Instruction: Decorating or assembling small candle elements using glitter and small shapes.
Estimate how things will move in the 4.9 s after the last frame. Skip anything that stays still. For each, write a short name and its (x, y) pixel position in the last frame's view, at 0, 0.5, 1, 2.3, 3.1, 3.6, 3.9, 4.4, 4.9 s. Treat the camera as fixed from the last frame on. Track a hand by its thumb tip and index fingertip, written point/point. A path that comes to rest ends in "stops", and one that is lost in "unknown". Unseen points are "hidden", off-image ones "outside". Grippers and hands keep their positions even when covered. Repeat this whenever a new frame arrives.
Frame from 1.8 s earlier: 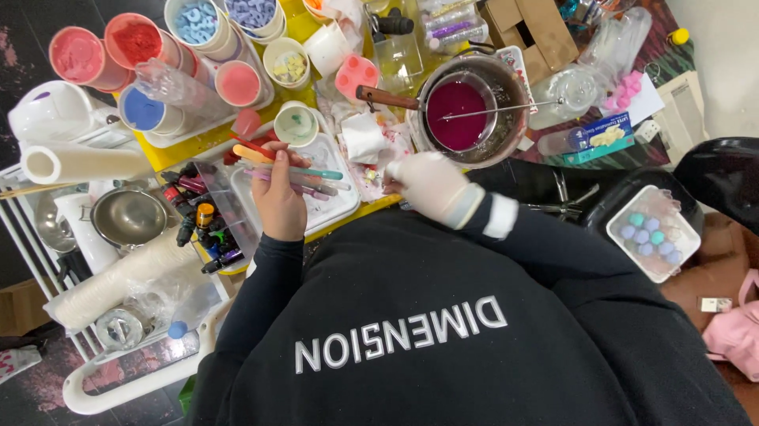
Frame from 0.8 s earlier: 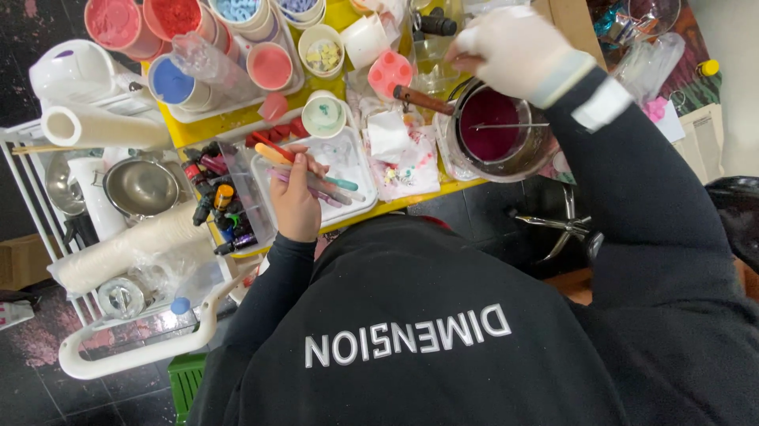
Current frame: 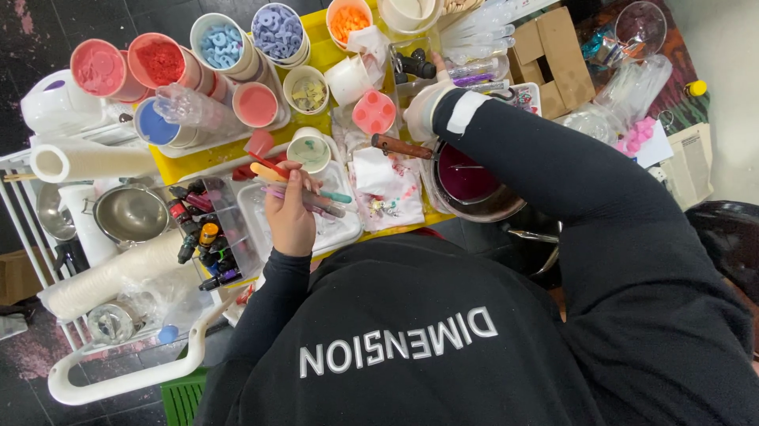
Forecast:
bunch of colored plastic sculpting tools: (300, 187) (294, 186) (273, 162) (445, 78) (426, 93) stops
paper cup of yellow wick tabs: (306, 91) (306, 91) (306, 91) (306, 91) (306, 91) (310, 82) (311, 82) (326, 130) (340, 169)
left hand: (295, 173)/(299, 166) (289, 174)/(294, 167) (267, 147)/(270, 141) (454, 103)/(450, 96) (308, 115)/(306, 108) (298, 97)/(306, 97) (298, 103)/(307, 102) (317, 167)/(327, 156) (339, 213)/(349, 201)
right hand: (423, 128)/(419, 125) (414, 123)/(415, 116) (419, 134)/(419, 119) (480, 187)/(473, 161) (435, 193)/(426, 172) (421, 207)/(409, 189) (427, 208)/(418, 190) (392, 179)/(398, 168) (349, 186)/(342, 167)

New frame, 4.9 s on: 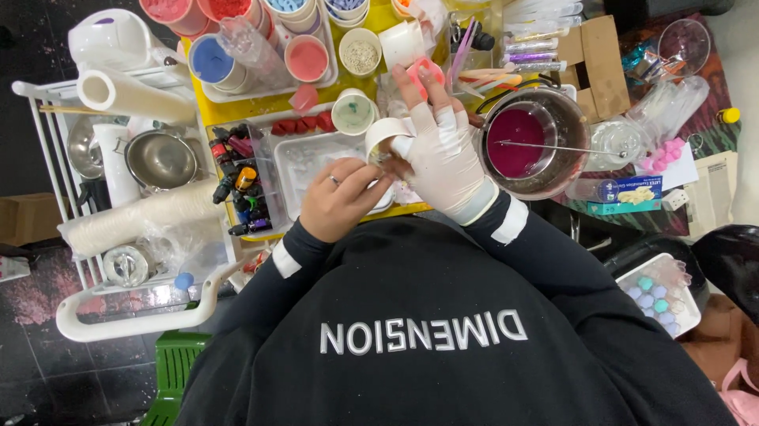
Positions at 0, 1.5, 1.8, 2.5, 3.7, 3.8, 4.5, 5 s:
paper cup of yellow wick tabs: (387, 141) (388, 153) (366, 148) (386, 149) (399, 120) stops
small wick with metal tab: hidden hidden hidden (415, 172) (399, 188) (396, 189) (413, 186) (414, 189)
left hand: (376, 188)/(390, 176) (374, 190)/(390, 177) (352, 184)/(372, 170) (375, 181)/(384, 168) (390, 187)/(400, 179) (390, 187)/(399, 180) (359, 168)/(348, 146) (359, 161)/(352, 132)
right hand: (389, 162)/(387, 140) (437, 168)/(444, 164) (416, 191)/(420, 177) (422, 179)/(416, 170) (393, 190)/(398, 184) (393, 192)/(401, 183) (415, 192)/(419, 184) (420, 195)/(423, 186)

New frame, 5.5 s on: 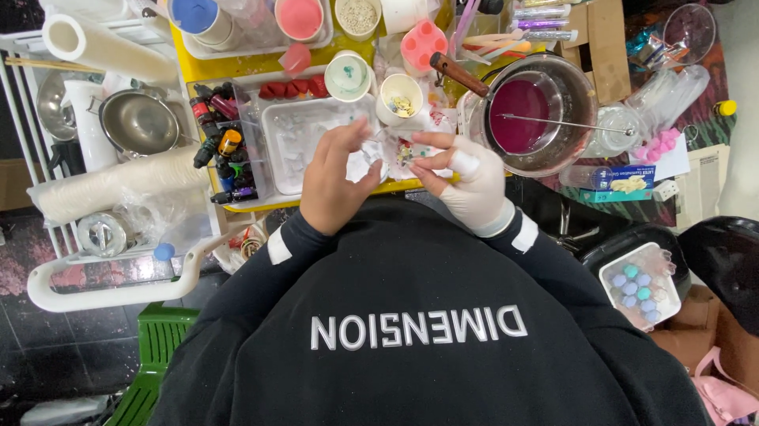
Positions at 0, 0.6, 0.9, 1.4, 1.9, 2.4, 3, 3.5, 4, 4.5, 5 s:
clear star-shaped candle mold: (369, 149) (394, 151) (399, 150) (403, 150) (404, 150) (406, 150) (410, 150) (406, 158) stops
left hand: (377, 163)/(367, 124) (401, 164)/(388, 135) (405, 167)/(392, 135) (405, 169)/(397, 136) (404, 169)/(397, 139) (406, 170)/(399, 141) (404, 174)/(403, 145) (409, 181)/(401, 162) (402, 180)/(389, 134) stops
right hand: (416, 172)/(420, 166) (407, 167)/(414, 160) (409, 166)/(415, 158) (409, 167)/(415, 161) (409, 167)/(415, 161) (410, 167)/(415, 161) (410, 169)/(412, 157) (408, 181)/(408, 171) (408, 174)/(417, 151) (412, 173)/(421, 155) (409, 172)/(418, 148)

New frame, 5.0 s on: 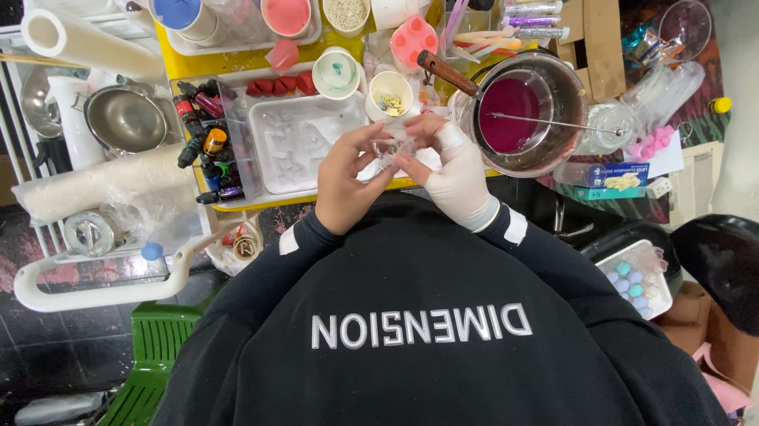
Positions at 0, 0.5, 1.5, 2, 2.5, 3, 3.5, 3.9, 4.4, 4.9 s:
clear star-shaped candle mold: (393, 147) (324, 126) (337, 124) stops
clear star-shaped candle mold: hidden hidden hidden hidden hidden (328, 153) (345, 167) (371, 155) (387, 163) (389, 162)
small wick with metal tab: (393, 148) (326, 135) (338, 128) stops
small wick with metal tab: hidden hidden (397, 139) (408, 158) (406, 163) (401, 165) (410, 158) (393, 146) (388, 176) (387, 175)
left hand: (393, 168)/(378, 123) (335, 149)/(323, 119) (336, 173)/(321, 138) (348, 170)/(330, 127) (343, 163)/(333, 132) (343, 167)/(333, 150) (354, 182)/(345, 181) (377, 174)/(361, 125) (391, 186)/(377, 128) (393, 186)/(378, 131)
right hand: (399, 162)/(408, 138) (399, 182)/(398, 167) (402, 141)/(411, 139) (413, 160)/(417, 156) (410, 167)/(415, 162) (405, 168)/(410, 162) (416, 162)/(419, 156) (418, 163)/(420, 159) (397, 182)/(402, 173) (396, 183)/(401, 173)

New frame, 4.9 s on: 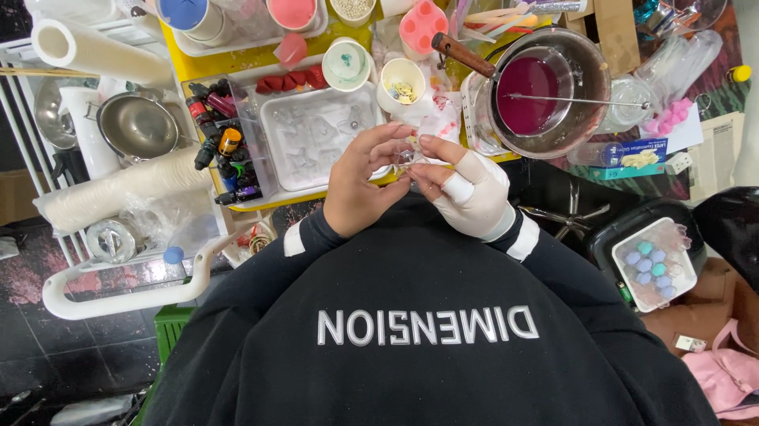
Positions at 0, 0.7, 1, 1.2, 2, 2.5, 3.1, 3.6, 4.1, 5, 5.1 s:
clear star-shaped candle mold: (408, 155) (410, 155) (408, 155) (408, 153) (398, 153) (393, 158) (389, 156) (393, 161) (386, 160) (369, 155) (369, 155)
small wick with metal tab: (407, 168) (407, 168) (405, 169) (405, 166) (401, 156) (398, 157) (394, 158) (389, 164) (384, 167) (372, 156) (372, 156)
left hand: (411, 179)/(395, 124) (411, 181)/(399, 127) (410, 181)/(397, 129) (409, 180)/(395, 128) (407, 176)/(403, 120) (408, 183)/(401, 129) (402, 175)/(392, 116) (401, 184)/(390, 126) (397, 185)/(380, 127) (376, 171)/(374, 138) (375, 169)/(375, 139)
right hand: (415, 176)/(420, 165) (414, 176)/(419, 165) (412, 175)/(419, 166) (411, 173)/(417, 163) (406, 167)/(407, 153) (403, 174)/(406, 167) (401, 172)/(398, 153) (401, 180)/(398, 167) (397, 178)/(394, 167) (426, 164)/(427, 147) (425, 164)/(430, 144)

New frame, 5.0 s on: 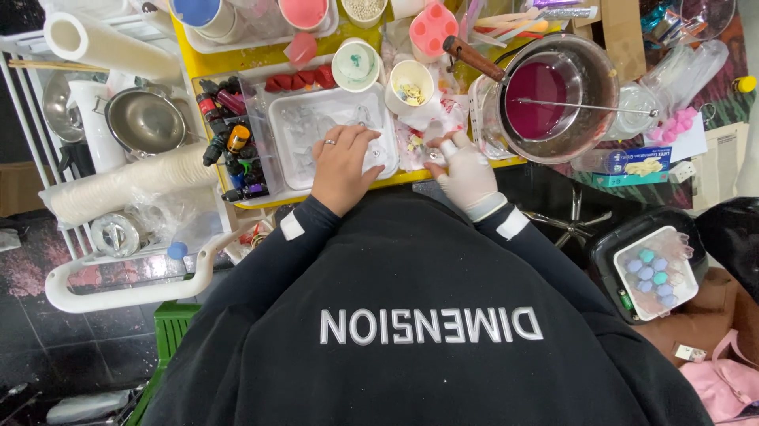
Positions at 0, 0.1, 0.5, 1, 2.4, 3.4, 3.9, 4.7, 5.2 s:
clear star-shaped candle mold: hidden hidden hidden hidden hidden (334, 162) (331, 155) (386, 156) (397, 155)
small wick with metal tab: hidden hidden hidden (416, 140) (400, 165) (401, 159) (404, 161) (417, 166) (402, 166)
left hand: (379, 170)/(377, 137) (377, 168)/(378, 138) (369, 168)/(379, 141) (348, 170)/(341, 162) (392, 173)/(399, 161) (336, 179)/(333, 168) (331, 168)/(333, 164) (394, 180)/(373, 136) (401, 181)/(387, 140)
right hand: (428, 164)/(430, 147) (428, 165)/(433, 145) (421, 155)/(427, 143) (422, 149)/(432, 143) (409, 173)/(407, 163) (405, 167)/(406, 160) (409, 166)/(411, 160) (425, 168)/(430, 162) (407, 175)/(412, 167)

